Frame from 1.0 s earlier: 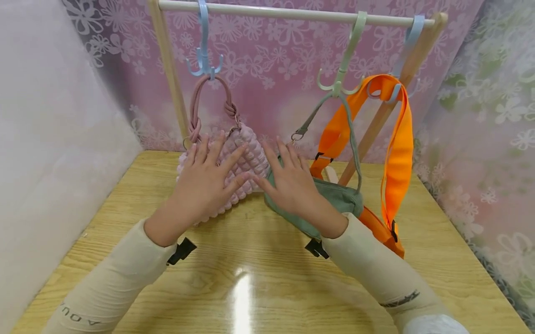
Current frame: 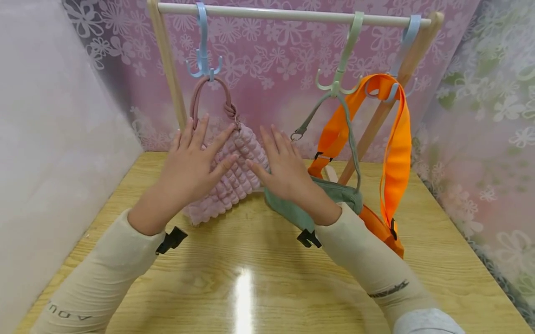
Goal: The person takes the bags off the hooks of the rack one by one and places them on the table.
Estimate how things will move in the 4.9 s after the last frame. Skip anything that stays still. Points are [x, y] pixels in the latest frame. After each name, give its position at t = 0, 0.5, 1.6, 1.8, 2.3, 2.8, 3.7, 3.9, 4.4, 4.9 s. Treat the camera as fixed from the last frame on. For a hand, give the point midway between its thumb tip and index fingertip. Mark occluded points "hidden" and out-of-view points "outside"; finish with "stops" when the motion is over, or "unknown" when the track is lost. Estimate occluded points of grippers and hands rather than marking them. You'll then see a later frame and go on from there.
left hand: [241, 141] [235, 136] [213, 114] [212, 107] [207, 81] [204, 66] [198, 20] [205, 15] [209, 13] [209, 8]

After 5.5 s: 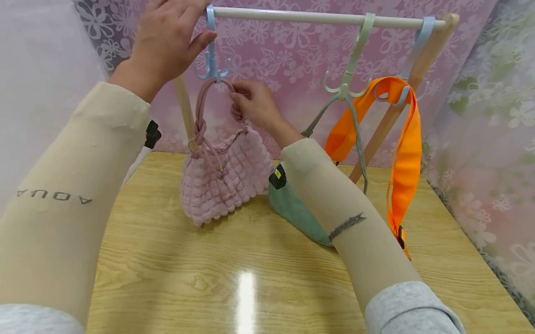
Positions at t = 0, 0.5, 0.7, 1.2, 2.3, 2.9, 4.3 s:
pink quilted handbag: [224, 177] [223, 179] [222, 179] [222, 180] [226, 172] [227, 169] [231, 160]
right hand: [233, 95] [235, 98] [235, 99] [238, 103] [246, 92] [247, 86] [253, 70]

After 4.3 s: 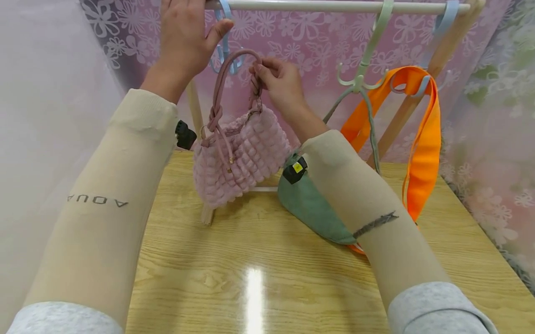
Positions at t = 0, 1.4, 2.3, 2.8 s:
pink quilted handbag: [239, 158] [246, 168] [257, 195] [259, 205]
right hand: [260, 64] [265, 58] [266, 81] [275, 95]

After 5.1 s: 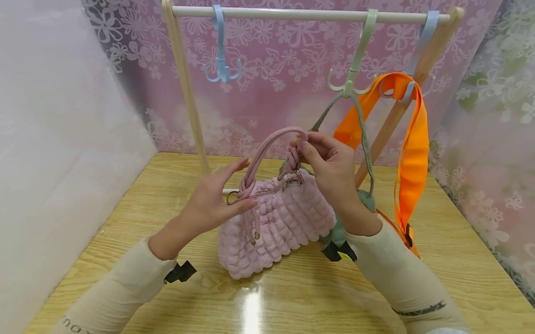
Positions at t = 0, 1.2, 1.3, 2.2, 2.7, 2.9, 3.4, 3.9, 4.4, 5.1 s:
pink quilted handbag: [273, 224] [254, 229] [249, 229] [216, 236] [199, 245] [194, 247] [195, 246] [195, 247] [195, 253] [194, 254]
left hand: [258, 181] [229, 181] [224, 180] [192, 174] [173, 178] [170, 177] [170, 177] [173, 177] [179, 180] [184, 188]
right hand: [304, 140] [301, 145] [299, 146] [273, 166] [253, 172] [246, 172] [240, 169] [239, 167] [238, 174] [236, 180]

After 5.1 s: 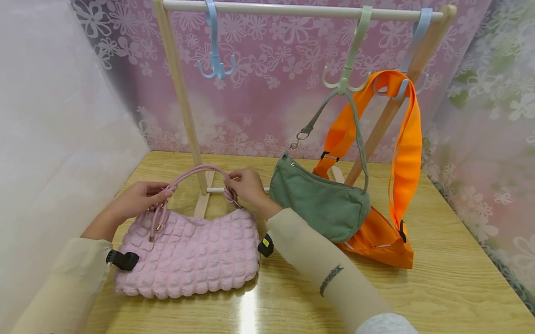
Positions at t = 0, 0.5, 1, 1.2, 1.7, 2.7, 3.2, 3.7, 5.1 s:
pink quilted handbag: [189, 254] [191, 256] [193, 258] [193, 257] [194, 257] [197, 265] stops
left hand: [177, 188] [180, 196] [182, 204] [182, 207] [183, 207] [189, 205] [194, 202] [200, 197] [233, 171]
right hand: [231, 179] [232, 187] [234, 198] [233, 200] [233, 201] [230, 192] [224, 192] [222, 194] [257, 183]

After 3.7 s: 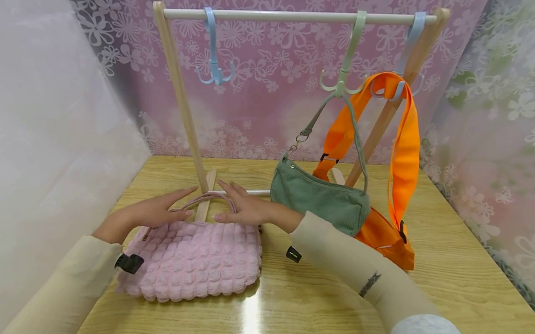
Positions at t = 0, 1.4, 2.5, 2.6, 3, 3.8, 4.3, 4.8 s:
left hand: [201, 200] [234, 173] [268, 138] [273, 132] [287, 112] [317, 83] [341, 53] [354, 29]
right hand: [223, 197] [257, 185] [281, 174] [284, 172] [295, 161] [317, 138] [333, 121] [351, 106]

